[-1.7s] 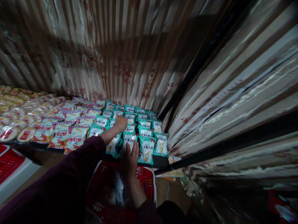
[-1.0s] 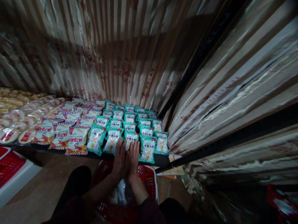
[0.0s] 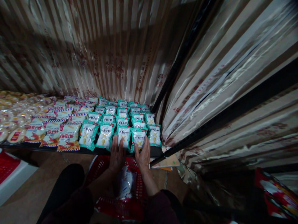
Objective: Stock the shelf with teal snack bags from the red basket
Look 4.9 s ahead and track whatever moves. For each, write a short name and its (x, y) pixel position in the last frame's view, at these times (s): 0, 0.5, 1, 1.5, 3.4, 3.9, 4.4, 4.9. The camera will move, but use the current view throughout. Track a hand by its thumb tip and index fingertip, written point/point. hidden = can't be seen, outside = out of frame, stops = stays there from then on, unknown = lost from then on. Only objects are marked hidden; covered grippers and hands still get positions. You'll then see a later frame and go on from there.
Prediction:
teal snack bag: (154, 136) (154, 134) (155, 133) (155, 132) (158, 130) (159, 129) stops
left hand: (124, 149)/(123, 139) (136, 157)/(141, 147) unknown
right hand: (137, 145)/(147, 137) (149, 144)/(155, 136) unknown

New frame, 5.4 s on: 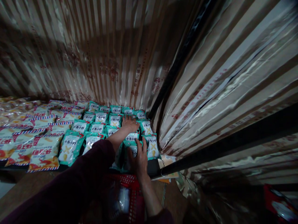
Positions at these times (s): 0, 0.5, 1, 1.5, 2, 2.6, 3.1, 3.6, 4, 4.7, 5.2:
teal snack bag: (131, 156) (133, 157) (136, 159) (144, 159) (149, 154) (151, 154) (151, 154) (149, 157) (144, 155) stops
teal snack bag: (132, 138) (132, 138) (132, 138) (132, 138) (132, 138) (132, 138) (132, 138) (132, 138) (128, 145) (128, 142) (129, 145)
left hand: (139, 124)/(135, 120) (139, 123)/(135, 119) (138, 125)/(136, 121) (140, 141)/(143, 137) (150, 145)/(152, 141) (150, 144)/(150, 141) (149, 147)/(150, 141) (147, 157)/(148, 149) (135, 171)/(138, 155) (133, 170)/(137, 154) (131, 171)/(135, 155)
right hand: (130, 148)/(136, 139) (132, 149)/(136, 142) (135, 150)/(138, 143) (139, 151)/(141, 142) (150, 149)/(153, 138) (151, 148)/(155, 136) (151, 151)/(153, 141) (150, 154)/(151, 144) (138, 145)/(138, 135) (126, 128)/(127, 123) (125, 129)/(126, 125)

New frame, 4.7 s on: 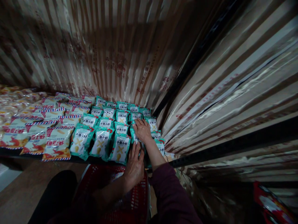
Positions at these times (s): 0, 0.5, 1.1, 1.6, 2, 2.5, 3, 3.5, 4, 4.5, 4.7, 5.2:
teal snack bag: (137, 138) (137, 141) (137, 139) (138, 145) stops
left hand: (140, 164)/(143, 150) (138, 165)/(142, 151) (138, 164)/(144, 153) (124, 165)/(126, 152) (121, 164)/(125, 152) (121, 159)/(124, 149) (131, 163)/(136, 153) (135, 161)/(140, 153) (136, 162)/(140, 152) (134, 163)/(137, 151) (135, 164)/(137, 154) (136, 164)/(138, 154)
right hand: (134, 125)/(135, 120) (133, 125)/(133, 121) (135, 122)/(134, 119) (126, 127)/(123, 124) (124, 126)/(123, 123) (126, 121)/(124, 119) (136, 118)/(136, 114) (136, 116)/(135, 114) (141, 113)/(139, 117) (142, 155)/(142, 146) (138, 157)/(139, 148) (139, 157)/(141, 148)

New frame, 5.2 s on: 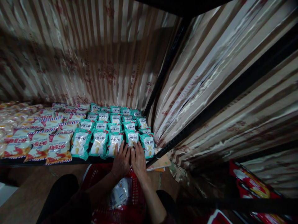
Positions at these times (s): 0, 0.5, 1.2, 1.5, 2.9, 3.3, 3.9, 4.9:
left hand: (131, 156)/(132, 148) (130, 158)/(131, 149) (121, 163)/(122, 150) (116, 161)/(117, 150) (132, 156)/(134, 145) (134, 152)/(135, 141) (134, 151)/(133, 141) (132, 156)/(132, 147)
right hand: (133, 150)/(134, 143) (138, 152)/(139, 145) (131, 154)/(132, 145) (118, 157)/(119, 148) (137, 125)/(138, 121) (133, 123)/(135, 121) unknown

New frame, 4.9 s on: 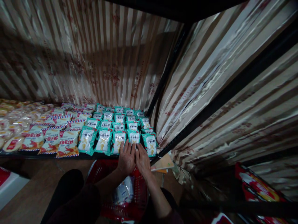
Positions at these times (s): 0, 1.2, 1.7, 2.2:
left hand: (135, 153)/(135, 145) (125, 160)/(126, 148) (120, 157)/(121, 147) (118, 156)/(119, 145)
right hand: (136, 150)/(136, 144) (141, 154)/(143, 146) (122, 154)/(122, 146) (121, 152)/(121, 145)

